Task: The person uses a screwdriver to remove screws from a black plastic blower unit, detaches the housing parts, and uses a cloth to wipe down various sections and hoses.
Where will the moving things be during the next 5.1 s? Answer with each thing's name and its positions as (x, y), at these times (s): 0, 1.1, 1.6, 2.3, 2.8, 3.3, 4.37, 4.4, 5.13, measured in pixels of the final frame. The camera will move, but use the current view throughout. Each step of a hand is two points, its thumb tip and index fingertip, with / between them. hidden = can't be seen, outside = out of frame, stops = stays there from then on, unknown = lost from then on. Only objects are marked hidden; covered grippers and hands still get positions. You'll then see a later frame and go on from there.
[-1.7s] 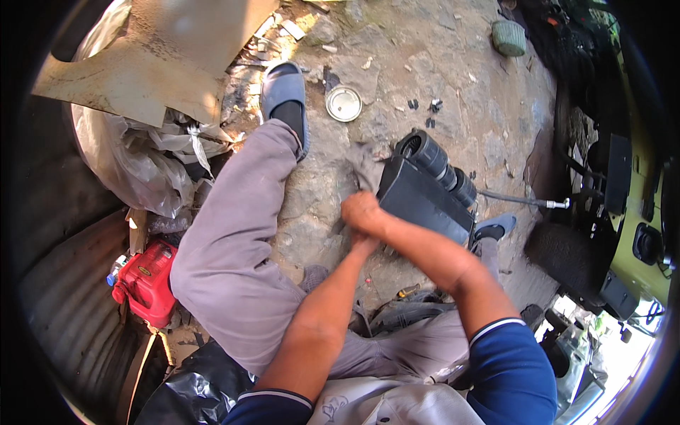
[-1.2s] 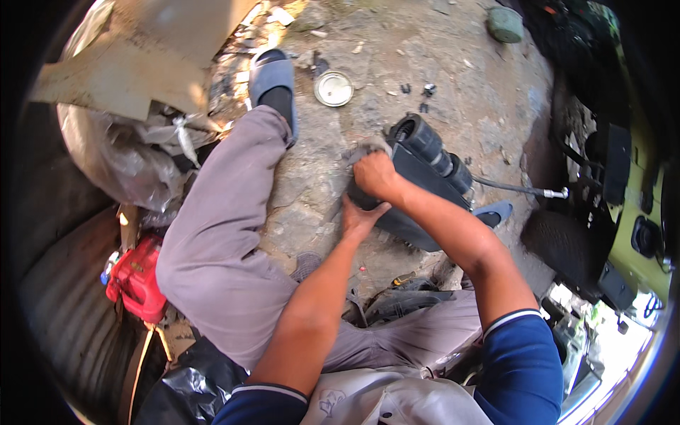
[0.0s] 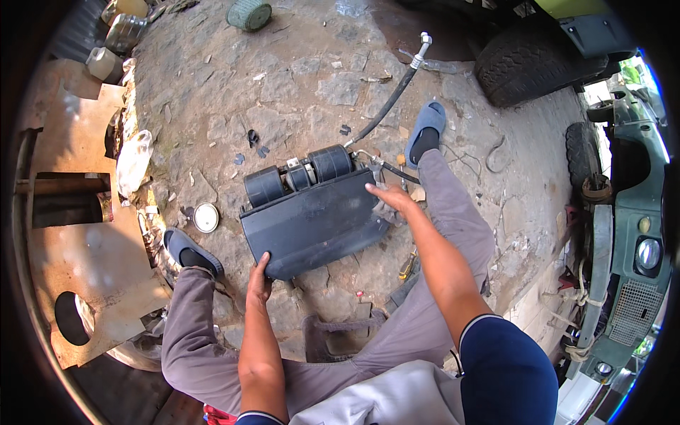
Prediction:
black plastic blower unit with hoses: (310, 218) (313, 207) (315, 215) (353, 189) (364, 186) (367, 182) (358, 193) (357, 194) (362, 188)
grey cloth rag: (387, 208) (470, 134) (485, 188) (408, 65) (370, 113) (367, 108) (350, 126) (348, 127) (371, 115)
left hand: (265, 254)/(270, 251) (257, 230)/(251, 239) (261, 218)/(248, 213) (429, 44)/(399, 48) (378, 31)/(387, 50) (386, 29)/(391, 56) (403, 37)/(410, 58) stops
right hand: (366, 186)/(383, 188) (496, 113)/(488, 112) (516, 156)/(499, 153) (421, 60)/(406, 60) (363, 112)/(369, 108) (357, 111)/(365, 103) (339, 122)/(344, 123) (337, 124)/(342, 124) (355, 108)/(362, 112)

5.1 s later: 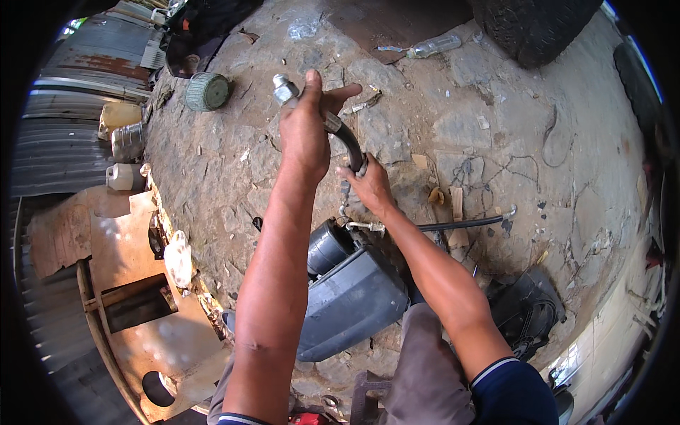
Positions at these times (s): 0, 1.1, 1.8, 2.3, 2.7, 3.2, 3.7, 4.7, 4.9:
grey cloth rag: (361, 167) (349, 88) (365, 93) (371, 112) (360, 119) (398, 154) (356, 140) (358, 215) (408, 231)
left hand: (308, 73)/(346, 87) (365, 105)/(371, 100) (389, 149)/(387, 142) (385, 147)/(382, 138) (369, 139)/(367, 131) (356, 145)/(350, 127) (320, 114)/(276, 99) (344, 120)/(350, 121) (382, 164)/(368, 155)
right hand: (335, 171)/(352, 165) (327, 95)/(341, 92) (333, 96)/(361, 100) (343, 109)/(375, 96) (333, 129)/(355, 105) (399, 115)/(383, 116) (339, 131)/(327, 143) (369, 190)/(363, 188) (426, 222)/(418, 217)

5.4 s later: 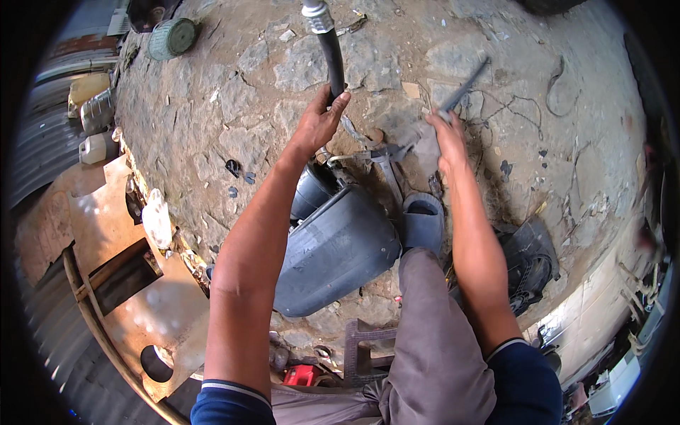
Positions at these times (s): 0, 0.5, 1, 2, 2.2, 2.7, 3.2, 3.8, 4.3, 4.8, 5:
black plastic blower unit with hoses: (335, 242) (336, 242) (337, 239) (340, 238) (343, 243) (323, 284) (284, 388) (302, 382) (251, 374) (260, 373) (262, 371)
grey cloth rag: (425, 147) (375, 93) (334, 69) (353, 77) (366, 76) (427, 203) (491, 230) (398, 369) (269, 361) (267, 323) (271, 317)
left hand: (348, 96)/(343, 93) (342, 95)/(338, 95) (351, 102)/(332, 94) (364, 107)/(354, 118) (365, 107)/(352, 122) (322, 137)/(311, 167) (183, 347)/(194, 349) (183, 363)/(195, 360) (184, 361)/(196, 362) (183, 354)/(193, 353) (178, 349)/(187, 347)
right hand: (429, 116)/(431, 109) (353, 70)/(359, 60) (319, 69)/(325, 55) (342, 73)/(339, 60) (351, 67)/(345, 47) (411, 169)/(407, 167) (499, 179)/(482, 167) (379, 387)/(386, 340) (279, 372)/(256, 354) (262, 327)/(258, 310) (236, 313)/(248, 294)

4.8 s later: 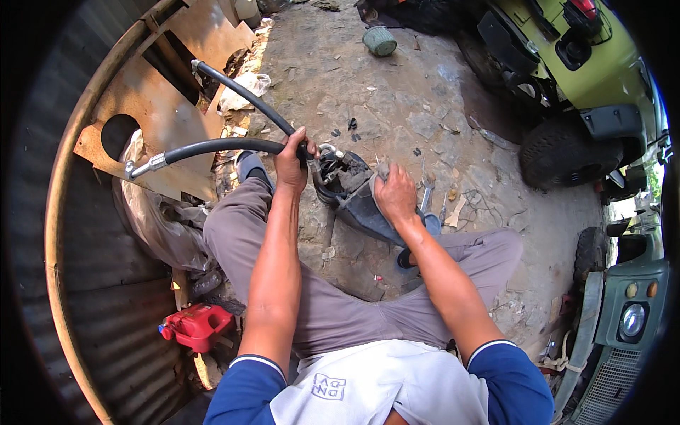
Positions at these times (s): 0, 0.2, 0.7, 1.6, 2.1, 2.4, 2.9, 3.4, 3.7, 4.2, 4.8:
black plastic blower unit with hoses: (358, 197) (363, 196) (343, 194) (358, 193) (352, 193) (357, 197) (361, 197) (365, 195) (370, 196) (359, 196) (358, 198)
grey cloth rag: (380, 178) (396, 174) (366, 188) (398, 195) (382, 189) (367, 157) (414, 183) (447, 206) (335, 181) (396, 174) (432, 194)
left hand: (302, 129)/(306, 140) (304, 123)/(308, 131) (282, 130)/(286, 139) (282, 125)/(286, 135) (270, 127)/(275, 137) (280, 125)/(284, 135) (273, 129)/(278, 140) (273, 125)/(278, 136) (270, 125)/(275, 133) (267, 127)/(273, 136) (267, 129)/(272, 138)
right hand: (378, 177)/(389, 167) (396, 151)/(406, 152) (364, 185)/(371, 163) (404, 200)/(412, 181) (397, 209)/(398, 185) (370, 186)/(373, 174) (417, 187)/(415, 176) (444, 218)/(446, 212) (363, 195)/(361, 178) (402, 184)/(397, 165) (433, 206)/(428, 180)

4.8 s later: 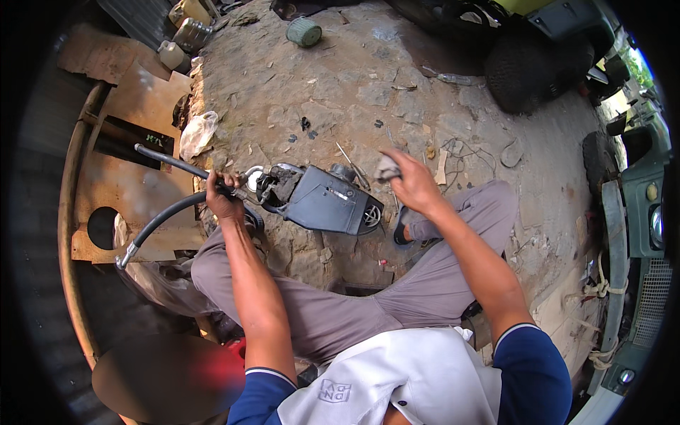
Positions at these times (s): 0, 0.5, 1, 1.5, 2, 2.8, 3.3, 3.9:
black plastic blower unit with hoses: (321, 199) (319, 199) (313, 199) (320, 198) (326, 210) (330, 203) (316, 214) (304, 230)
grey cloth rag: (388, 169) (355, 215) (346, 211) (320, 154) (369, 188) (362, 169) (389, 192) (363, 198)
left hand: (210, 172)/(219, 177) (213, 169)/(222, 175) (209, 169)/(217, 174) (214, 167)/(222, 172) (235, 159)/(239, 161) (237, 153)/(239, 157) (218, 164)/(217, 168) (190, 196)/(196, 198)
right hand: (394, 180)/(380, 156) (386, 223)/(369, 211) (373, 227)/(356, 211) (341, 173)/(332, 158) (384, 195)/(373, 183) (362, 160)/(363, 150) (397, 186)/(392, 178) (371, 201)/(368, 190)

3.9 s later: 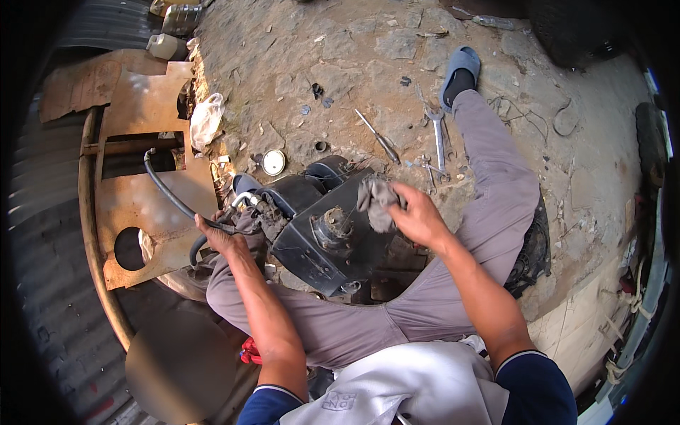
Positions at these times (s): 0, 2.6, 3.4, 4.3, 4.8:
grey cloth rag: (377, 201) (386, 186) (317, 182) (346, 253) (371, 218)
left hand: (193, 216)/(202, 211) (201, 204)/(210, 198) stops
right hand: (387, 206)/(383, 190) (383, 176)/(384, 166) (318, 201)/(327, 190) (349, 264)/(358, 252) (366, 226)/(368, 217)

